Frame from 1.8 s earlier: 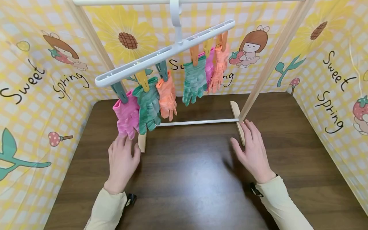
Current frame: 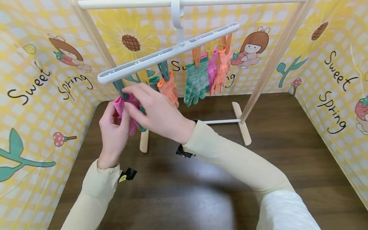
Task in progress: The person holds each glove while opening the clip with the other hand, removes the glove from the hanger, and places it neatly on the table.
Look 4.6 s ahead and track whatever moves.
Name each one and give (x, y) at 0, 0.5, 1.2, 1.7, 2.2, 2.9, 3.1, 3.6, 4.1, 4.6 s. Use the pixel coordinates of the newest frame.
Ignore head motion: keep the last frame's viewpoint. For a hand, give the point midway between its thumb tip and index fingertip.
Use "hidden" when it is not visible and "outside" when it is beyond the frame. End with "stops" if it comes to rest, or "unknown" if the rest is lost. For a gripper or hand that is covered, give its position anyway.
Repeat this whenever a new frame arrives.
pink knit glove: (128, 114) (132, 119) (132, 123) (133, 122) (134, 124) (136, 127) (136, 128) (128, 134) (119, 134) (114, 129)
left hand: (124, 107) (122, 104) (121, 107) (124, 109) (126, 113) (128, 117) (128, 121) (120, 130) (111, 129) (104, 126)
right hand: (120, 100) (123, 92) (112, 86) (111, 84) (109, 83) (131, 92) (148, 101) (184, 116) (201, 125) (208, 130)

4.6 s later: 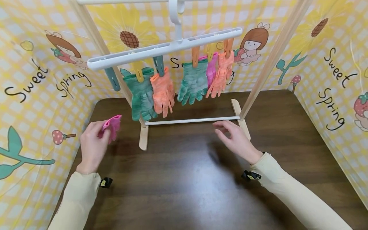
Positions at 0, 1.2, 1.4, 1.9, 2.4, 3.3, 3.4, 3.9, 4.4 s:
pink knit glove: (113, 127) (117, 134) (115, 135) (113, 137) (107, 142) stops
left hand: (103, 124) (121, 136) (122, 139) (123, 139) (123, 137) (125, 111) (126, 109) (133, 99) (133, 97)
right hand: (208, 128) (208, 134) (207, 134) (206, 135) (205, 133) (196, 120) (194, 118) (178, 108) (150, 100)

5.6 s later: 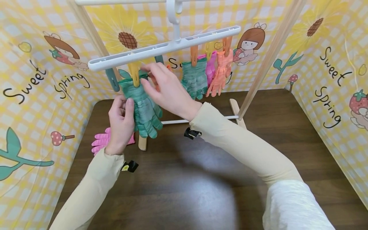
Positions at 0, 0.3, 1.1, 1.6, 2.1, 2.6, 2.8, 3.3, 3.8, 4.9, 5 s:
green knit glove: (144, 109) (145, 109) (146, 107) (148, 107) (148, 112) (148, 112) (147, 113) (146, 118) (157, 122) (173, 140) (174, 139)
left hand: (129, 100) (130, 101) (133, 100) (134, 102) (135, 107) (136, 109) (135, 109) (135, 117) (150, 124) (172, 148) (172, 145)
right hand: (136, 76) (130, 71) (129, 70) (130, 70) (130, 70) (129, 68) (131, 69) (154, 78) (186, 101) (206, 123) (207, 125)

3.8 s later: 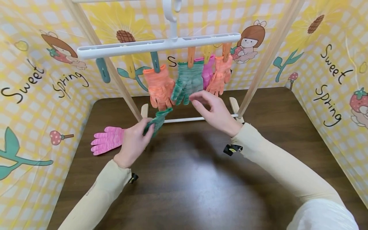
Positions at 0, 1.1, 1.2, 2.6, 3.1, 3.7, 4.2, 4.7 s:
green knit glove: (156, 121) (171, 139) stops
left hand: (149, 123) (172, 147) (172, 144) (158, 120) (143, 96) (151, 80) (155, 84) (154, 87)
right hand: (185, 100) (206, 122) (206, 124) (207, 130) (205, 130) (202, 127) (197, 120) (180, 87)

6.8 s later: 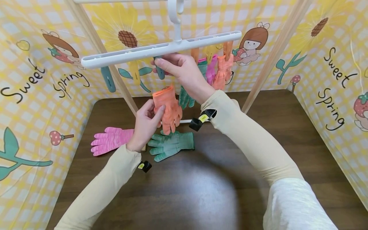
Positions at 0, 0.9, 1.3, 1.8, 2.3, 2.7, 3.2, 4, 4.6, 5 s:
orange knit glove: (168, 110) (177, 123) (183, 124) (197, 119) (219, 119) (220, 131) (218, 135) (219, 136) (219, 141) (219, 141)
left hand: (160, 106) (168, 120) (174, 122) (186, 120) (205, 120) (214, 132) (218, 141) (218, 145) (210, 139) (200, 131)
right hand: (150, 61) (160, 71) (186, 87) (215, 106) (234, 114) (241, 122) (241, 125) (238, 128) (233, 124) (229, 116)

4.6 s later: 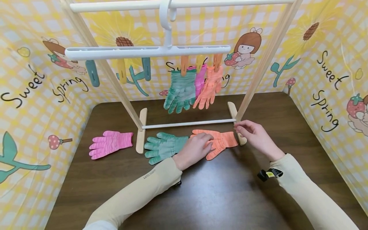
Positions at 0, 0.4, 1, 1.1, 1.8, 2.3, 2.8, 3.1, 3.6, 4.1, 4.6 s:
green knit glove: (181, 91) (181, 91) (181, 91) (181, 91) (186, 90) (188, 95) (189, 100) (187, 101) stops
left hand: (206, 141) (197, 134) (179, 106) (174, 99) (176, 84) (177, 86) (177, 87) stops
right hand: (229, 127) (225, 118) (214, 103) (212, 101) (201, 87) (193, 79) (188, 69) (185, 68) (181, 65) (180, 61) (179, 60)

